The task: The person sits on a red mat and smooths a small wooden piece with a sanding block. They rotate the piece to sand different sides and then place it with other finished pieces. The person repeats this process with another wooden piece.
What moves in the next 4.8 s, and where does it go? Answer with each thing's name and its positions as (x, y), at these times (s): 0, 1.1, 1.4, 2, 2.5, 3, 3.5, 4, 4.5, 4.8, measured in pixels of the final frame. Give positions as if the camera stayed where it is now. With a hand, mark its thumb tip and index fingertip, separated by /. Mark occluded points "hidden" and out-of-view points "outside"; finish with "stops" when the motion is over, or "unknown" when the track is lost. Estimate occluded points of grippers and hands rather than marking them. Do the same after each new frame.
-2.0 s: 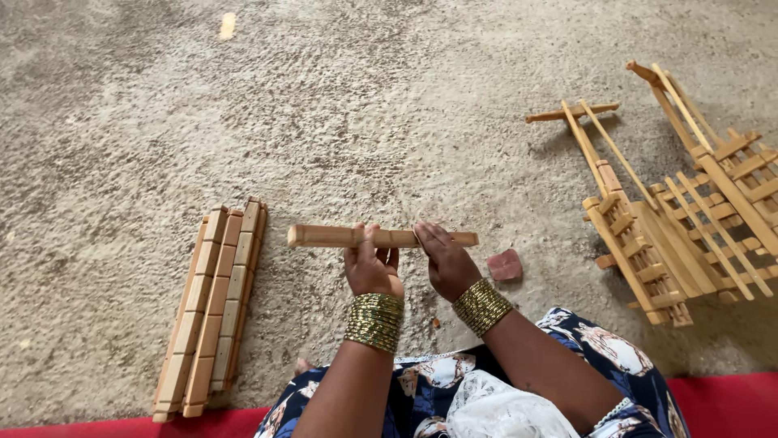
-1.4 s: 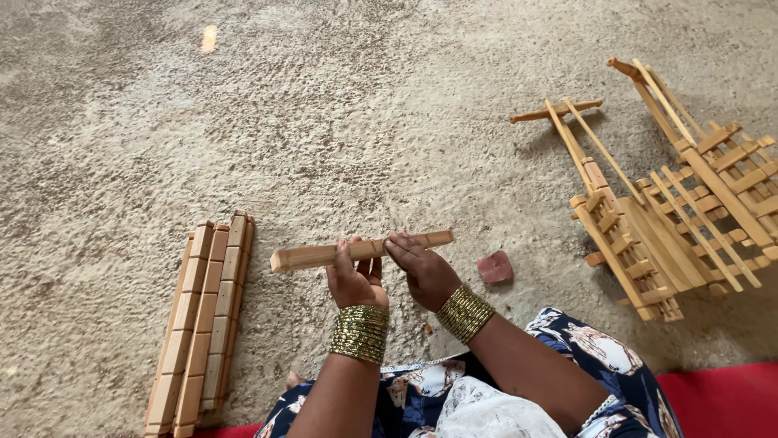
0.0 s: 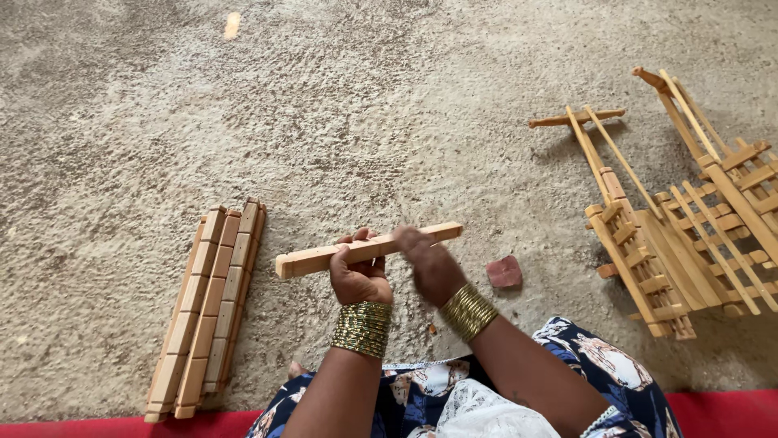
grooved wooden stick: (370, 248) (360, 251) (368, 247) (361, 247) (364, 249) (363, 248) (363, 252) (383, 253) (363, 280) (359, 269)
small reddish sandpaper piece: (405, 236) (411, 234) (415, 224) (395, 237) (403, 237) (447, 224) (459, 224) (439, 240) (395, 259) (448, 226)
left hand: (343, 249)/(345, 237) (338, 249)/(338, 240) (334, 251)/(339, 243) (332, 249)/(334, 241) (339, 247)/(339, 239) (333, 244)/(337, 241) (331, 247)/(338, 243) (347, 252)/(352, 248) (331, 280)/(334, 272) (327, 271)/(331, 264)
right hand: (427, 243)/(406, 228) (430, 250)/(406, 229) (426, 241)/(406, 224) (419, 250)/(399, 232) (428, 245)/(404, 228) (452, 242)/(434, 219) (463, 248)/(446, 222) (457, 257)/(436, 235) (418, 267)/(401, 249) (452, 244)/(433, 228)

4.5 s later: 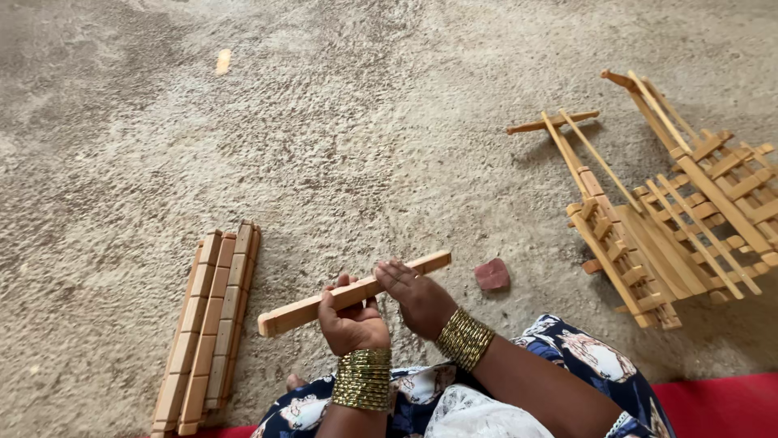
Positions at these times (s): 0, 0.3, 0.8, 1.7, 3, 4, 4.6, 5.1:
grooved wooden stick: (356, 291) (351, 280) (341, 290) (339, 293) (331, 294) (343, 287) stops
small reddish sandpaper piece: (387, 269) (437, 234) (390, 266) (424, 239) (415, 246) (405, 252) (418, 246) (431, 242)
left hand: (325, 293)/(328, 286) (319, 284)/(324, 278) (351, 274)/(345, 265) (362, 283)/(347, 272) (331, 267)/(338, 272) (335, 270)/(349, 268) (342, 270)/(351, 266) (354, 270)/(355, 265)
right hand: (410, 276)/(392, 259) (443, 251)/(423, 236) (406, 274)/(392, 261) (422, 254)/(409, 247) (420, 259)/(404, 248) (415, 258)/(402, 251) (428, 261)/(412, 252) (432, 263)/(417, 248)

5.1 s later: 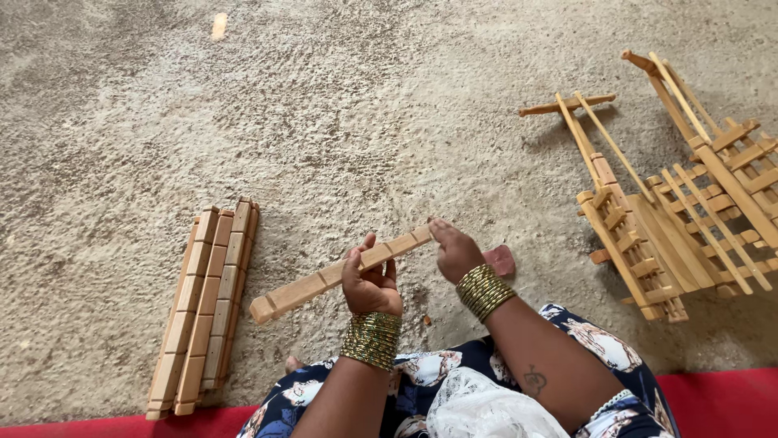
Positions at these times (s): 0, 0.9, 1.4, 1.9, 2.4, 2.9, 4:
small reddish sandpaper piece: (435, 226) (386, 246) (438, 223) (434, 220) (391, 242) (379, 250) (434, 226)
left hand: (355, 252)/(357, 248) (371, 257)/(365, 234) (369, 264)/(356, 251) (355, 254)/(354, 249) (354, 254)/(345, 253) (345, 251)/(339, 249) (348, 253)/(339, 252)
right hand: (435, 248)/(420, 231) (404, 254)/(388, 243) (439, 235)/(425, 222) (434, 237)/(417, 225) (412, 250)/(389, 240) (405, 258)/(385, 243) (431, 245)/(417, 228)

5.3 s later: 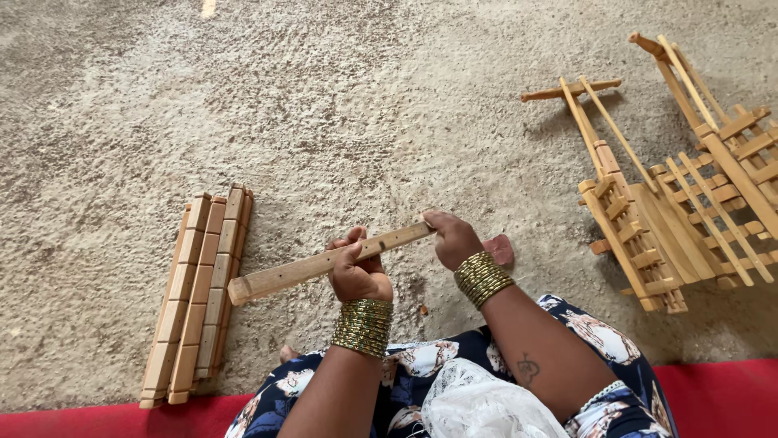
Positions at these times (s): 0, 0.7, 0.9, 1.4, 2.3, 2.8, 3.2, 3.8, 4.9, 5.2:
small reddish sandpaper piece: (432, 219) (428, 215) (387, 235) (436, 209) (364, 246) (423, 209) (408, 218) (386, 228) (378, 236) (425, 221)
left hand: (356, 246)/(339, 242) (337, 236)/(332, 235) (331, 237)/(334, 236) (329, 236)/(338, 234) (338, 242)/(336, 234) (337, 241)/(337, 230) (335, 241)/(339, 230) (346, 240)/(342, 226) (332, 234)/(343, 229) (328, 234)/(341, 233)
right hand: (430, 234)/(414, 223) (426, 237)/(412, 218) (399, 239)/(386, 228) (434, 229)/(419, 209) (390, 253)/(377, 236) (425, 227)/(412, 222) (416, 225)/(399, 223) (402, 236)/(382, 232) (398, 242)/(385, 230) (428, 235)/(412, 222)

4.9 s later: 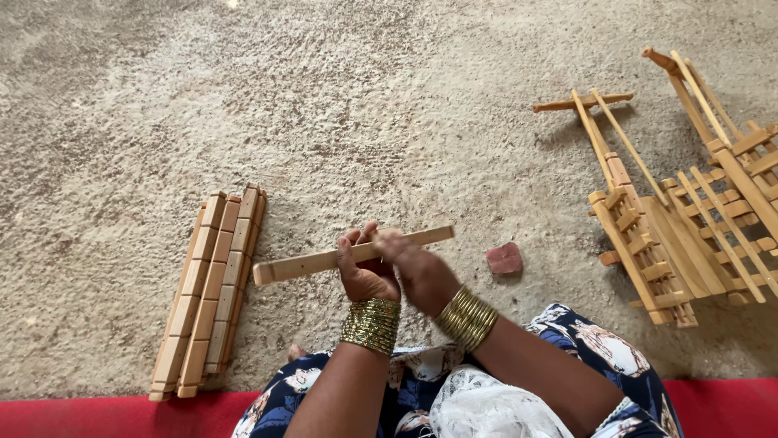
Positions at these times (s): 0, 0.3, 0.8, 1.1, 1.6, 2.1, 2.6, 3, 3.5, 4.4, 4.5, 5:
grooved wooden stick: (355, 253) (353, 250) (359, 248) (359, 248) (364, 248) (376, 250) (362, 250) (349, 246) (337, 249) (331, 251) (346, 253) (335, 248)
small reddish sandpaper piece: (387, 240) (433, 227) (408, 227) (437, 219) (447, 213) (412, 222) (379, 240) (449, 212) (414, 234) (427, 225) (409, 241) (435, 222)
left hand: (342, 237)/(353, 232) (338, 236)/(350, 235) (346, 235)/(353, 235) (371, 232)/(363, 225) (353, 232)/(367, 233) (354, 234)/(374, 238) (342, 236)/(362, 235) (325, 232)/(347, 233) (327, 239)/(338, 235) (321, 229)/(342, 231) (344, 233)/(361, 237) (328, 234)/(334, 232)
right hand: (407, 246)/(394, 234) (436, 241)/(420, 227) (419, 233)/(409, 224) (440, 232)/(429, 217) (438, 227)/(430, 213) (418, 234)/(410, 220) (403, 250)/(395, 235) (444, 227)/(432, 215) (416, 243)/(409, 234) (423, 232)/(411, 227) (413, 234)/(402, 242) (426, 237)/(416, 224)

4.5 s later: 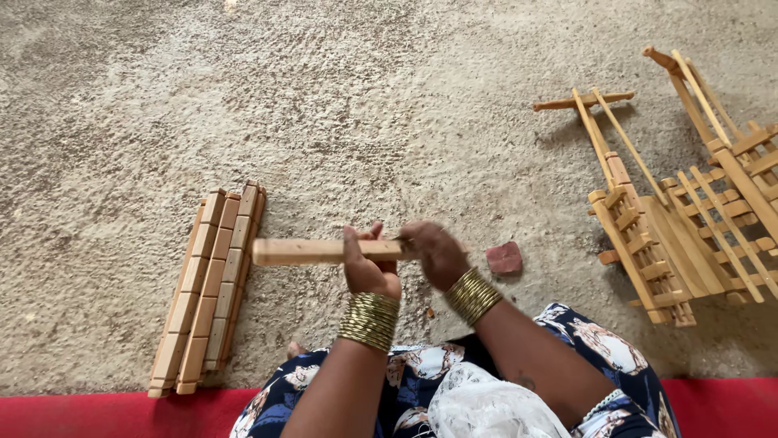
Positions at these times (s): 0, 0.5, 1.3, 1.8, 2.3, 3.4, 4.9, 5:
small reddish sandpaper piece: (408, 240) (435, 220) (386, 240) (425, 226) (427, 230) (454, 216) (436, 214) (442, 208)
left hand: (344, 231)/(361, 235) (328, 231)/(333, 230) (356, 234)/(354, 237) (335, 235)/(340, 236) (322, 231)/(332, 237) (356, 218)/(359, 224) (361, 235)/(342, 229) (363, 235)/(339, 225)
right hand: (413, 232)/(401, 240) (425, 235)/(416, 222) (403, 244)/(392, 231) (423, 236)/(410, 224) (428, 237)/(413, 228) (454, 210)/(455, 199) (434, 225)/(421, 214) (437, 227)/(425, 215)

